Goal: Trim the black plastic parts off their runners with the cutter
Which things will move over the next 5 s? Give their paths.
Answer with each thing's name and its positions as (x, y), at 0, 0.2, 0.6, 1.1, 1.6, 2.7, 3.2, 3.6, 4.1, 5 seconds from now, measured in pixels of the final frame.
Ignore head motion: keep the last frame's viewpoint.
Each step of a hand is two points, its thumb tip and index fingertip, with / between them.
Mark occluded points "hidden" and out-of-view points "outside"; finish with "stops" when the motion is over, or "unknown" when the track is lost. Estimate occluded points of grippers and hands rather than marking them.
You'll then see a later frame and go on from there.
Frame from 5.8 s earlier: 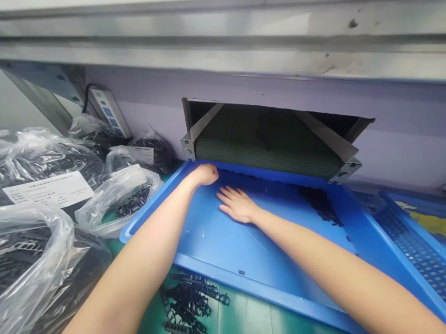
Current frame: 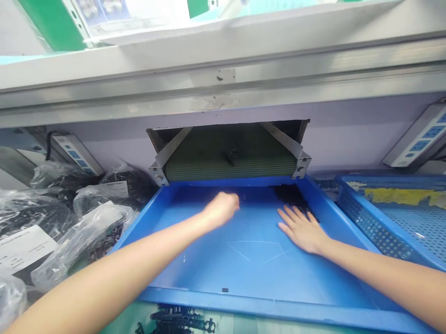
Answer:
black plastic runner: (231, 156) (231, 156) (231, 156) (231, 156) (231, 156) outside hidden hidden hidden hidden
left hand: (235, 205)/(235, 209) (268, 215)/(272, 215) (205, 152)/(204, 149) (181, 154)/(179, 155) (98, 226)/(87, 237) outside unknown
right hand: (278, 224)/(277, 211) (282, 214)/(285, 204) (278, 211)/(276, 199) (274, 217)/(273, 204) (276, 214)/(273, 205) (259, 321)/(253, 308) unknown

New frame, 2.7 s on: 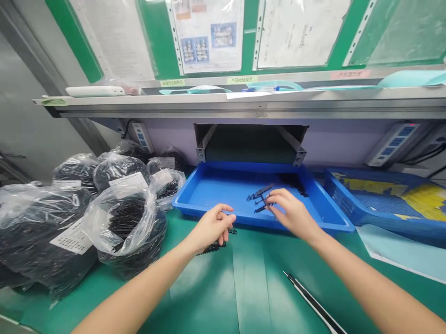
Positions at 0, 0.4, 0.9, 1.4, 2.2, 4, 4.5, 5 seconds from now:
black and white cutter: (314, 302) (314, 302) (314, 302) (314, 302) (314, 302) hidden hidden (303, 285)
black plastic runner: (261, 198) (270, 240) (262, 229) (272, 240) (283, 236) hidden hidden hidden
black ladder-shaped plastic part: hidden hidden (258, 248) (257, 259) (259, 260) hidden hidden hidden
left hand: (235, 216)/(234, 214) (253, 245)/(260, 241) (240, 244)/(252, 236) (257, 245)/(254, 249) (258, 246)/(253, 259) (219, 227)/(219, 222) (219, 239)/(212, 229) (203, 226)/(207, 225)
right hand: (266, 203)/(264, 203) (283, 249)/(277, 239) (276, 259)/(270, 251) (270, 263)/(261, 262) (281, 255)/(270, 251) unknown

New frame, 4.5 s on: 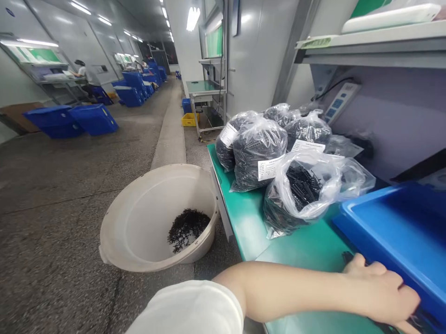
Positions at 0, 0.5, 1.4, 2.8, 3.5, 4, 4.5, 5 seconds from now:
bunch of black ladder-shaped parts: hidden hidden outside outside outside outside outside (391, 330)
left hand: outside/(404, 303) (395, 285)/(396, 287) outside outside outside outside outside (381, 321)/(393, 324)

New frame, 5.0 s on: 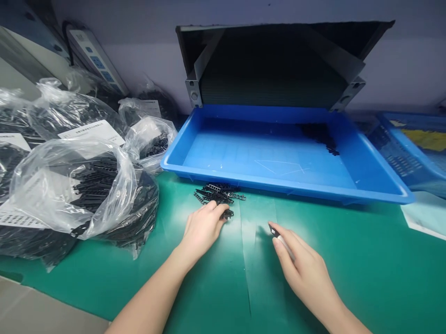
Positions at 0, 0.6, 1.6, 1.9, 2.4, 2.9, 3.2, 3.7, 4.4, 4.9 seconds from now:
black and white cutter: (277, 236) (302, 260) (272, 252) (271, 250) (270, 242) (301, 270) (277, 248) (273, 251) (271, 248) (286, 252)
bunch of black ladder-shaped parts: (226, 214) (255, 256) (246, 242) (246, 242) (223, 211) (256, 248) (251, 237) (251, 238) (246, 234) (223, 226)
black ladder-shaped plastic part: hidden (230, 234) (230, 234) (230, 234) (230, 234) (230, 234) (230, 234) (230, 234) (230, 234) (227, 248)
left hand: (221, 216)/(227, 209) (273, 265)/(275, 259) (266, 246)/(259, 246) (264, 244)/(257, 248) (220, 211)/(219, 209) (271, 259)/(264, 256) (268, 243)/(256, 245) (268, 242)/(257, 241) (258, 235)/(252, 241) (229, 233)/(215, 234)
right hand: (278, 241)/(269, 228) (277, 240)/(276, 251) (276, 255)/(260, 237) (276, 253)/(261, 236) (275, 248)/(262, 229) (274, 244)/(275, 257) (279, 249)/(262, 235) (275, 254)/(260, 239) (276, 252)/(261, 231) (274, 246)/(265, 230)

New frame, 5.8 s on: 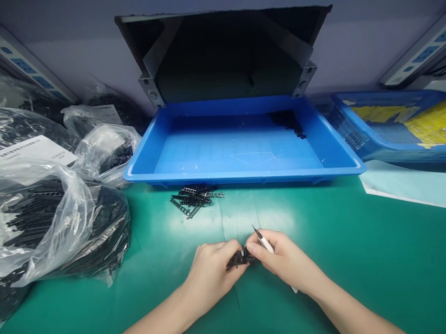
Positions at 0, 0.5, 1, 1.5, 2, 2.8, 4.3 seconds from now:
black and white cutter: (268, 247) (279, 251) (251, 243) (251, 244) (248, 244) (269, 246) (252, 245)
bunch of black ladder-shaped parts: (237, 259) (230, 242) (223, 237) (225, 235) (225, 235) (198, 203) (228, 236)
black ladder-shaped plastic part: (247, 256) (252, 249) (240, 233) (241, 233) (239, 233) hidden hidden
left hand: (244, 258)/(233, 267) (250, 245)/(243, 249) (244, 236)/(240, 244) (244, 238)/(238, 242) (243, 236)/(236, 240) (195, 204)/(200, 197) (243, 238)/(238, 236)
right hand: (249, 243)/(253, 255) (253, 232)/(260, 249) (253, 246)/(237, 237) (252, 246)/(237, 237) (252, 247)/(237, 235) (251, 241)/(244, 238) (255, 247)/(240, 237)

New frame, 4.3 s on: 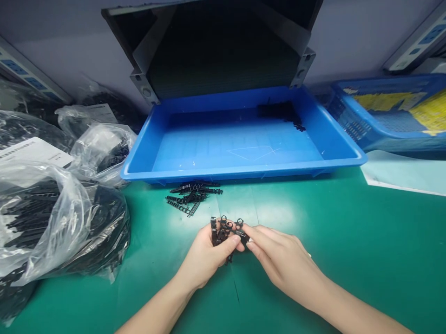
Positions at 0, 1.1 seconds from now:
black and white cutter: (249, 240) (260, 240)
bunch of black ladder-shaped parts: (225, 232) (191, 195)
left hand: (240, 233)/(236, 231) (188, 196)/(192, 188)

